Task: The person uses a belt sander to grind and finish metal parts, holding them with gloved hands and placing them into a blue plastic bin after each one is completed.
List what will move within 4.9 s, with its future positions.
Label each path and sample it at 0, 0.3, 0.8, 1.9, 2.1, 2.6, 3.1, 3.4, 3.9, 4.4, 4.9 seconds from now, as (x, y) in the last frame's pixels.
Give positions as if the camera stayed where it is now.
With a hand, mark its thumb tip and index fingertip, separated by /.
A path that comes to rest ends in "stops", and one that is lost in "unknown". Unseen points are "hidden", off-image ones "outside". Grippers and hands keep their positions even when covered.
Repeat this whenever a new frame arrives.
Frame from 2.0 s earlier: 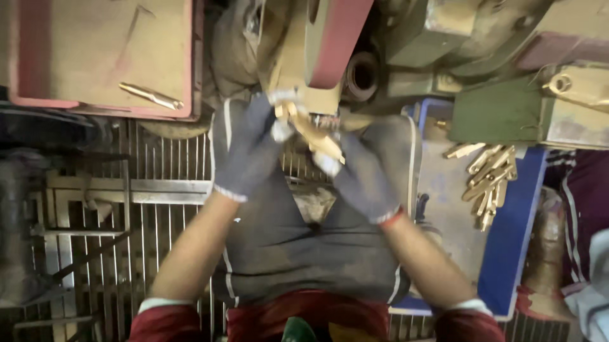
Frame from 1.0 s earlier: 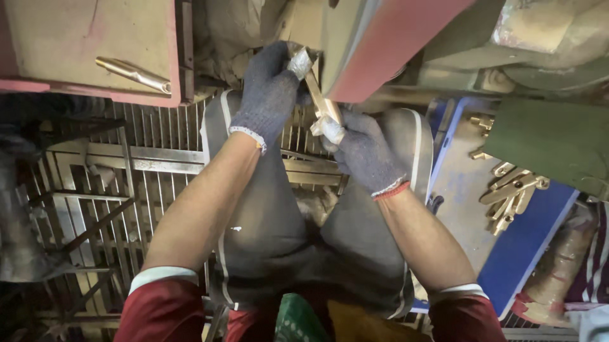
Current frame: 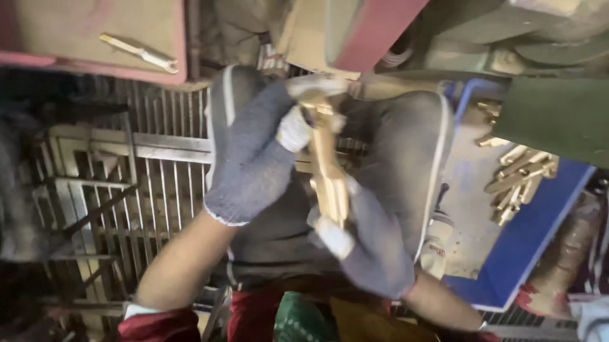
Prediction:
brass lever handle: (326, 161) (349, 200) (364, 189) (358, 90) (360, 91) (357, 88) (358, 83) (363, 92) (370, 78) (386, 82) (380, 85)
left hand: (308, 109)/(322, 85) (330, 168)/(374, 127) (343, 180)/(346, 137) (312, 75)/(319, 80) (311, 75)/(318, 79) (311, 66)/(318, 60) (310, 67)/(318, 60) (314, 80)/(319, 69) (323, 72)/(328, 64) (329, 86)/(335, 68) (337, 82)/(340, 77)
right hand: (323, 220)/(333, 175) (312, 263)/(364, 209) (370, 218)/(382, 181) (378, 87)/(386, 73) (380, 93)/(386, 78) (377, 81)/(384, 68) (381, 73)/(386, 67) (386, 79)/(388, 74) (394, 69)/(397, 66) (410, 82)/(414, 72) (404, 81)/(406, 78)

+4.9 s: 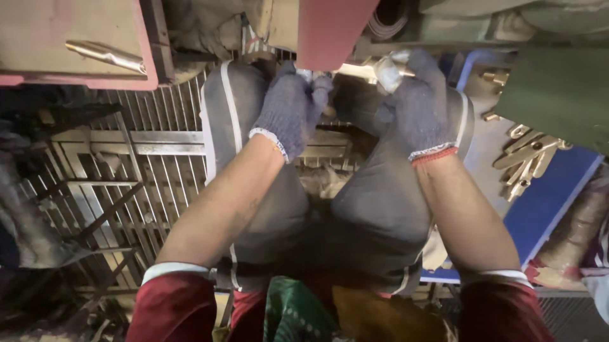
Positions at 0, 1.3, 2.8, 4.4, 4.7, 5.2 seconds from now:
brass lever handle: (360, 70) (403, 187) (427, 194) (431, 199) (442, 205) (379, 230)
left hand: (313, 70)/(317, 64) (427, 130)/(427, 153) (462, 146)/(456, 171) (471, 151)/(466, 176) (485, 155)/(478, 182) (341, 254)/(415, 182)
right hand: (384, 66)/(387, 61) (497, 228)/(517, 228) outside outside (482, 233)/(486, 221) (365, 259)/(363, 212)

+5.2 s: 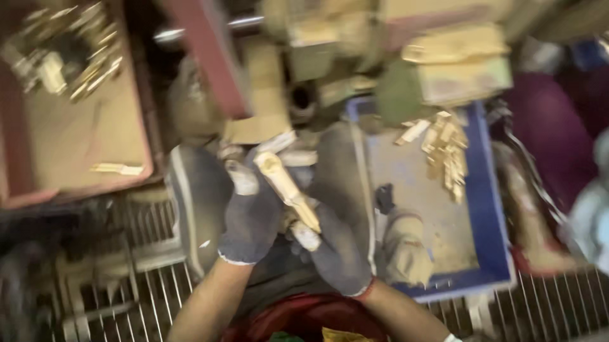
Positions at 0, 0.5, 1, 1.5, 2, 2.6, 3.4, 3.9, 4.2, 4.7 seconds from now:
brass lever handle: (287, 190) (257, 207) (261, 193) (276, 151) (277, 134) (276, 134) (283, 136) (291, 134) (294, 132) (295, 148)
left hand: (230, 169)/(285, 142) (190, 182)/(247, 144) (207, 190)/(226, 156) (232, 159)/(242, 151) (240, 136)/(251, 143) (247, 142)/(256, 133) (249, 137)/(258, 134) (261, 156)/(261, 141) (263, 152)/(265, 137) (261, 155)/(271, 147)
right hand: (298, 229)/(295, 201) (271, 253)/(285, 204) (285, 218)/(299, 186) (292, 158)/(297, 137) (286, 127)/(290, 121) (287, 124)/(292, 120) (292, 120)/(294, 119) (297, 126)/(300, 119) (303, 125)/(304, 118) (315, 152)/(316, 139)

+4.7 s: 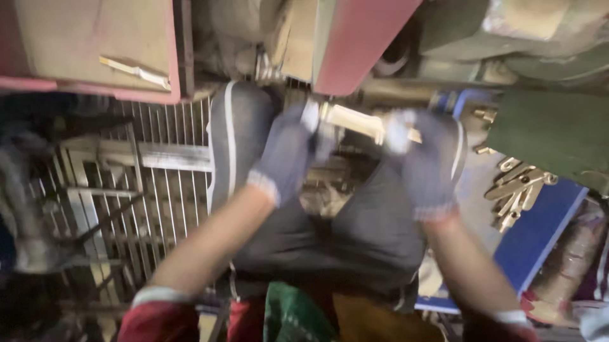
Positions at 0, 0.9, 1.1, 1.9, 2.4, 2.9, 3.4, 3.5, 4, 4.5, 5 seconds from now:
brass lever handle: (366, 124) (359, 101) (351, 101) (333, 234) (329, 131) (329, 133) (334, 213) (329, 210) (330, 128) (319, 132) (311, 210)
left hand: (319, 119)/(334, 110) (310, 92)/(321, 86) (308, 97)/(318, 99) (330, 212)/(352, 190) (328, 111)/(339, 113) (321, 107)/(333, 112) (318, 208)/(334, 182) (322, 199)/(340, 176) (330, 111)/(337, 107) (319, 101)/(331, 105) (315, 199)/(337, 179)
right hand: (390, 140)/(397, 123) (382, 93)/(384, 87) (383, 97)/(387, 88) (329, 229)/(337, 196) (318, 153)/(312, 140) (319, 123)/(311, 132) (322, 218)/(328, 190) (325, 225)/(320, 197) (324, 151)/(315, 140) (314, 120)/(305, 123) (300, 233)/(295, 212)

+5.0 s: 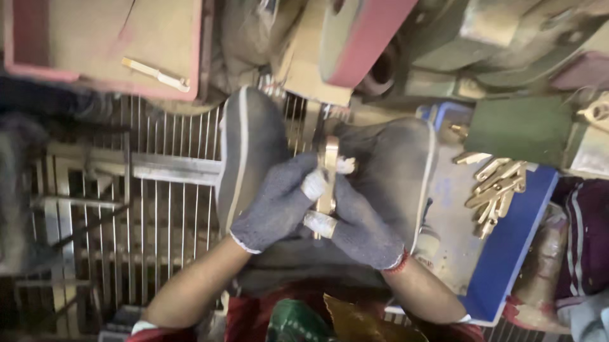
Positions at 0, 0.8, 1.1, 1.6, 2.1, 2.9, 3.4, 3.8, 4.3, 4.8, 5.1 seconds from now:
brass lever handle: (327, 185) (155, 48) (186, 41) hidden hidden hidden (156, 71) stops
brass lever handle: hidden hidden hidden hidden hidden (452, 259) (358, 199) (323, 188) (320, 116) (325, 113) (323, 111)
left hand: (328, 182)/(344, 168) (155, 68)/(144, 56) (172, 68)/(171, 59) (384, 175)/(390, 166) (545, 245)/(552, 232) (436, 250)/(469, 241) (346, 181)/(349, 160) (312, 183)/(310, 146) (310, 106)/(307, 83) (318, 83)/(304, 77) (312, 82)/(315, 82)
right hand: (311, 220)/(306, 201) (429, 217)/(443, 203) (467, 229)/(475, 220) (438, 198)/(447, 205) (444, 206)/(454, 208) (470, 259)/(458, 253) (369, 240)/(393, 210) (333, 219)/(336, 195) (330, 146)/(324, 129) (332, 139)/(323, 143) (332, 133)/(324, 144)

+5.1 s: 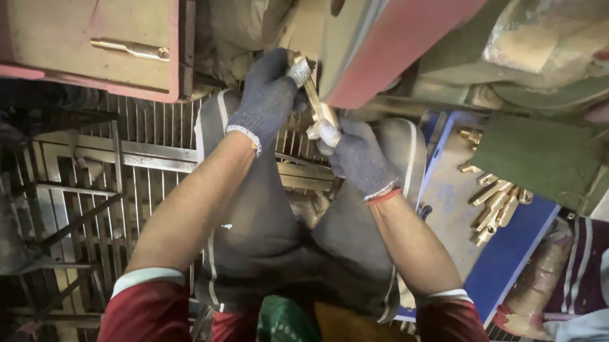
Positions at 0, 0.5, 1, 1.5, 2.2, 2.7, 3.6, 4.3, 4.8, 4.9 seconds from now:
brass lever handle: (315, 99) (315, 87) (309, 148) (330, 212) (322, 97) (320, 94) (318, 146) (334, 200) (354, 113) (349, 105)
left hand: (305, 66)/(308, 66) (307, 58)/(306, 56) (292, 101)/(305, 86) (302, 203)/(347, 156) (316, 67)/(310, 49) (317, 51)/(312, 58) (292, 98)/(300, 94) (307, 193)/(327, 146) (306, 102)/(309, 103) (301, 89)/(307, 93)
right hand: (323, 123)/(314, 135) (322, 115)/(314, 124) (307, 205)/(313, 167) (309, 264)/(353, 219) (323, 130)/(315, 129) (323, 121)/(312, 134) (322, 187)/(320, 162) (337, 237)/(348, 193) (369, 120)/(375, 104) (362, 106)/(370, 94)

